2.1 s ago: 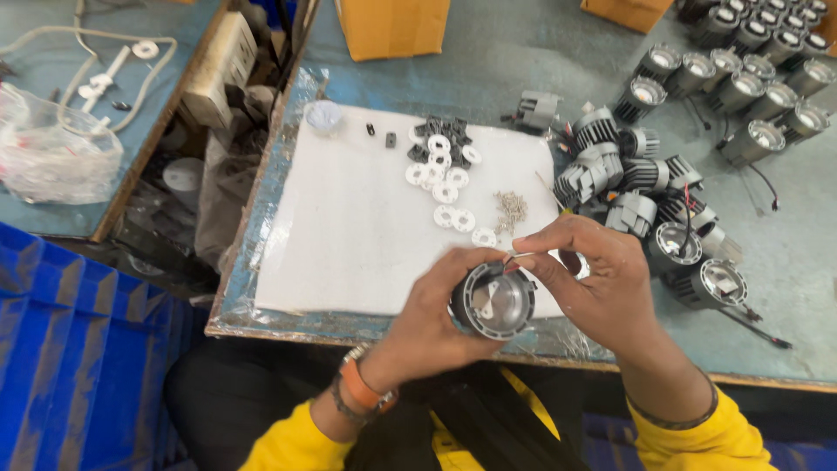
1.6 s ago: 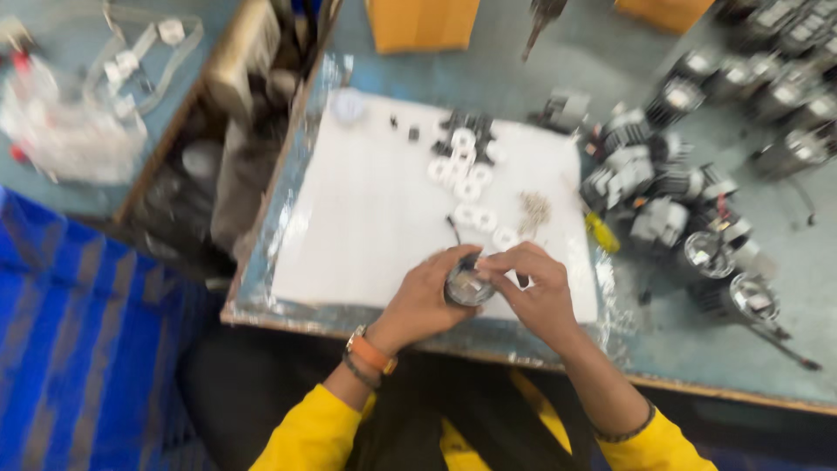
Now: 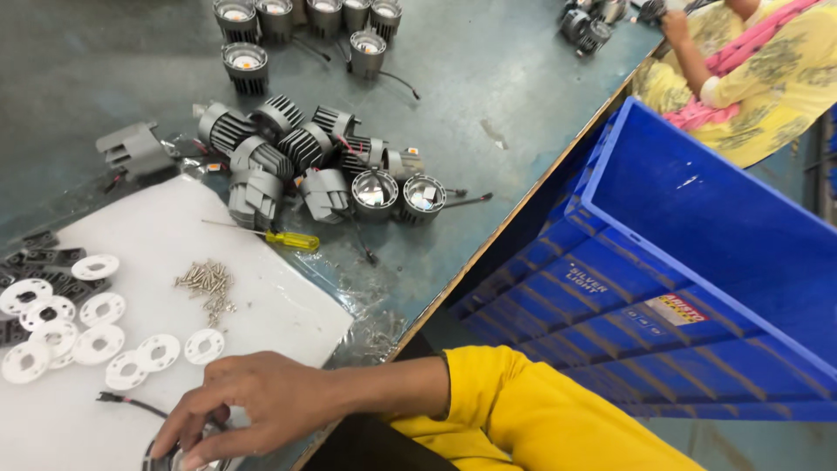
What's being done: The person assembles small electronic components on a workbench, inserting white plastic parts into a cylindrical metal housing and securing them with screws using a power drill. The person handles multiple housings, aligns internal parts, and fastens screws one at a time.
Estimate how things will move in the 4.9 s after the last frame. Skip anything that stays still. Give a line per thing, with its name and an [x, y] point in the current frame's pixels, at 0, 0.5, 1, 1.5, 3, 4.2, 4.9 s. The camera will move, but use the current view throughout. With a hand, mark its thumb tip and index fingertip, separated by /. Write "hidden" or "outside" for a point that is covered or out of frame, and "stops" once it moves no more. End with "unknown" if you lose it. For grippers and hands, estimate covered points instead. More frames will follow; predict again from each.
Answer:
gray cylindrical metal lamp housing with wires: [183, 455] [194, 432] [182, 440] [185, 385] [171, 429] stops
white plastic ring holder: [94, 267] [94, 267] [94, 267] [94, 267] [94, 267] [74, 231] [159, 382]
right hand: [194, 465]/[186, 446] [202, 454]/[191, 443] [193, 456]/[182, 444] [213, 383]/[193, 369] [200, 402]/[172, 393] [79, 229]/[73, 213] [179, 372]/[157, 349]

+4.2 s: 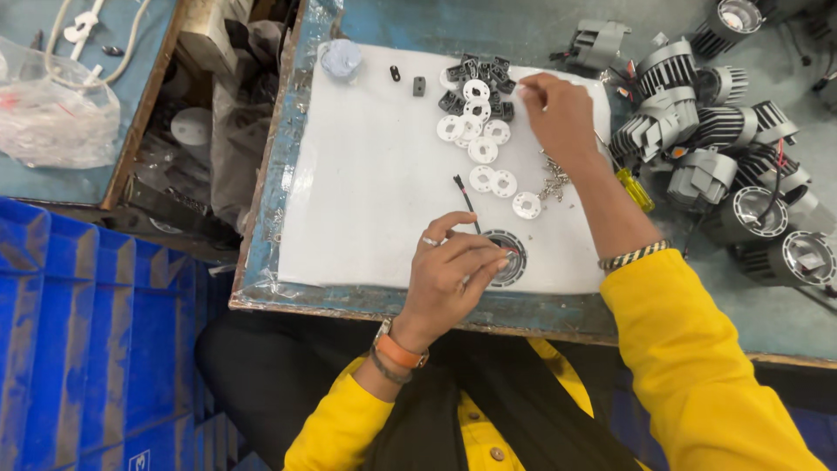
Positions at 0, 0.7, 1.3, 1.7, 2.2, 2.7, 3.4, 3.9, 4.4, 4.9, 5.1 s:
white plastic ring holder: [526, 93] [513, 225] [505, 229] [505, 225] [510, 232] [510, 232] [507, 239] [493, 226] [502, 233] stops
left hand: [501, 261]/[502, 254] [497, 267]/[504, 256] [500, 251]/[501, 240] [502, 245]/[500, 240] [506, 247]/[503, 242] [499, 250]/[492, 237] [490, 260]/[490, 252] [485, 250]/[481, 245] [507, 266]/[504, 240] [503, 252]/[501, 240] [500, 245]/[498, 236]
right hand: [520, 94]/[523, 81] [522, 229]/[519, 204] [520, 230]/[505, 217] [517, 226]/[512, 218] [521, 236]/[515, 221] [512, 245]/[514, 215] [517, 237]/[506, 221] [507, 223]/[503, 218] [507, 235]/[505, 206] [507, 236]/[500, 218] [504, 237]/[495, 219]

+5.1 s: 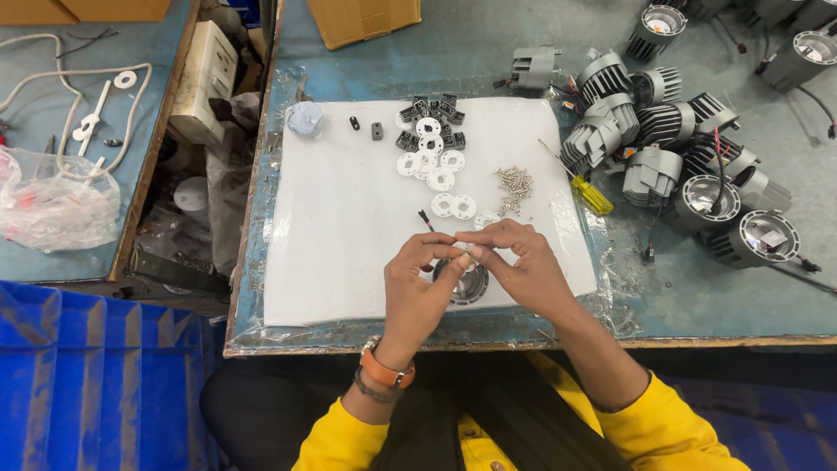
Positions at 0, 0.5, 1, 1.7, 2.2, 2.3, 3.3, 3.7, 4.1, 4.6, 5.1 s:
white plastic ring holder: [466, 251] [466, 251] [473, 256] [475, 258] [475, 263] [477, 265] [482, 265] [480, 259] [477, 256] [474, 250] [472, 247]
left hand: [465, 261]/[463, 253] [459, 259]/[456, 239] [459, 277]/[459, 256] [456, 264]/[461, 251] [457, 262]/[462, 253] [458, 262]/[461, 255] [461, 261]/[465, 251] [460, 258]/[467, 252] [466, 256]/[470, 254] stops
right hand: [471, 254]/[461, 238] [469, 263]/[461, 235] [475, 261]/[466, 237] [479, 263]/[468, 241] [479, 267]/[465, 244] [480, 267]/[465, 246] [486, 263]/[471, 245] [482, 260]/[470, 237] [489, 255]/[477, 228] [487, 249]/[479, 231] [486, 248]/[477, 224]

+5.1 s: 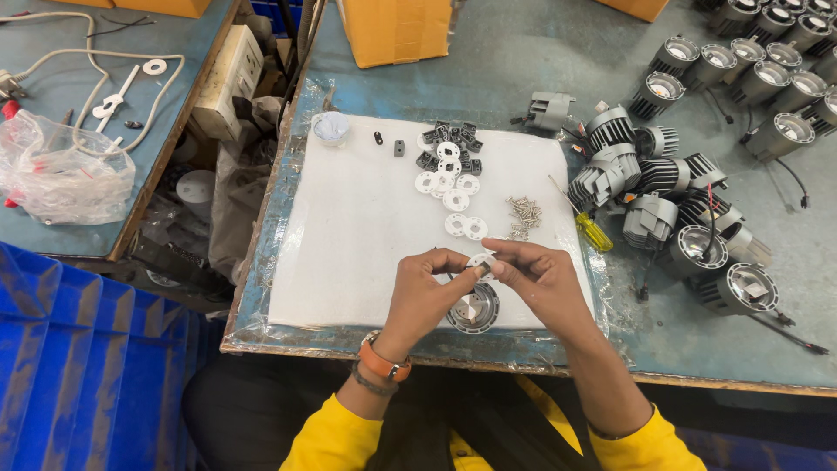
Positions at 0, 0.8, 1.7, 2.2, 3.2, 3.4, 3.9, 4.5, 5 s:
gray cylindrical metal lamp housing with wires: [472, 306] [459, 306] [369, 238] [365, 245] stops
white plastic ring holder: [480, 266] [474, 249] [347, 170] [347, 179] [360, 172] [357, 172] [347, 173] [339, 174] [349, 171]
left hand: [479, 271]/[474, 268] [459, 267]/[471, 268] [344, 182]/[348, 193] [344, 194]/[352, 200] [341, 189]/[353, 179] [345, 183]/[352, 180] [341, 183]/[341, 178] [336, 179]/[337, 183] [335, 189]/[343, 179]
right hand: [493, 268]/[485, 245] [477, 245]/[470, 240] [370, 127]/[363, 121] [344, 184]/[322, 168] [359, 175]/[353, 168] [362, 179]/[354, 169] [353, 171]/[346, 163] [341, 167]/[336, 167] [347, 168]/[345, 165]

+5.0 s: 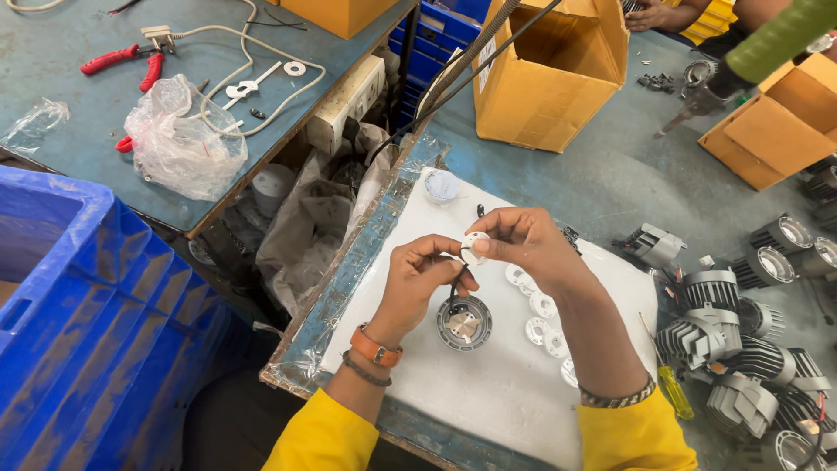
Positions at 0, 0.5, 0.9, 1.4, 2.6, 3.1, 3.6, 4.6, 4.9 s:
gray cylindrical metal lamp housing with wires: [463, 322] [457, 319] [473, 329] [459, 319] [436, 330] [438, 308] [435, 291] stops
white plastic ring holder: [475, 247] [468, 254] [477, 251] [467, 256] [488, 297] [454, 239] [421, 219] stops
left hand: [454, 259]/[464, 252] [456, 250]/[454, 246] [466, 271]/[470, 266] [457, 259]/[461, 254] [473, 297]/[473, 298] [442, 245]/[446, 250] [415, 227]/[417, 233] stops
right hand: [477, 246]/[471, 239] [472, 253]/[468, 246] [479, 248]/[472, 241] [472, 259]/[467, 255] [503, 300]/[489, 294] [472, 196]/[476, 185] [455, 193]/[456, 186] stops

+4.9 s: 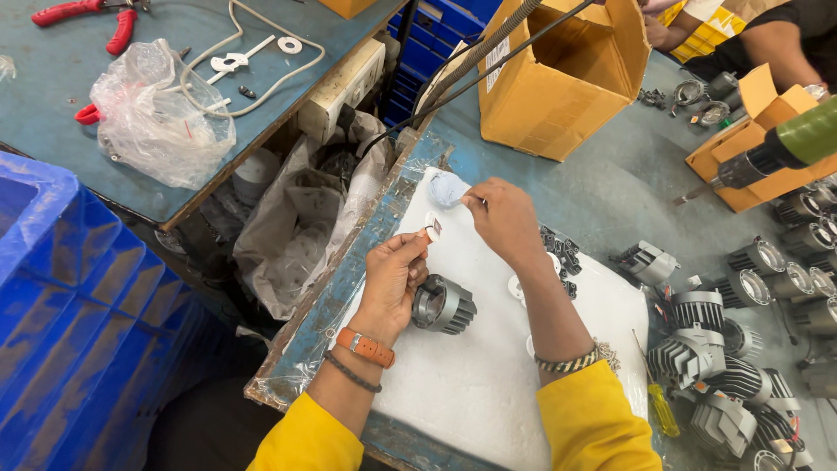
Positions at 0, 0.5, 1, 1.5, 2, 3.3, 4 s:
white plastic ring holder: [432, 226] [433, 226] [431, 229] [416, 218] [418, 218] [417, 219] [426, 225]
small thin paste applicator stick: [456, 200] [459, 198] [480, 189] [471, 181] [443, 205] [434, 223] [455, 222]
left hand: [424, 234]/[423, 242] [424, 236]/[423, 244] [421, 237]/[420, 245] [408, 230]/[407, 238] [409, 228]/[408, 239] [408, 230]/[411, 236] [417, 236]/[417, 239]
right hand: [466, 199]/[467, 198] [468, 196]/[463, 200] [498, 193]/[491, 184] [491, 190]/[481, 183] [466, 210]/[454, 203] [449, 232]/[441, 218] [475, 225]/[466, 210]

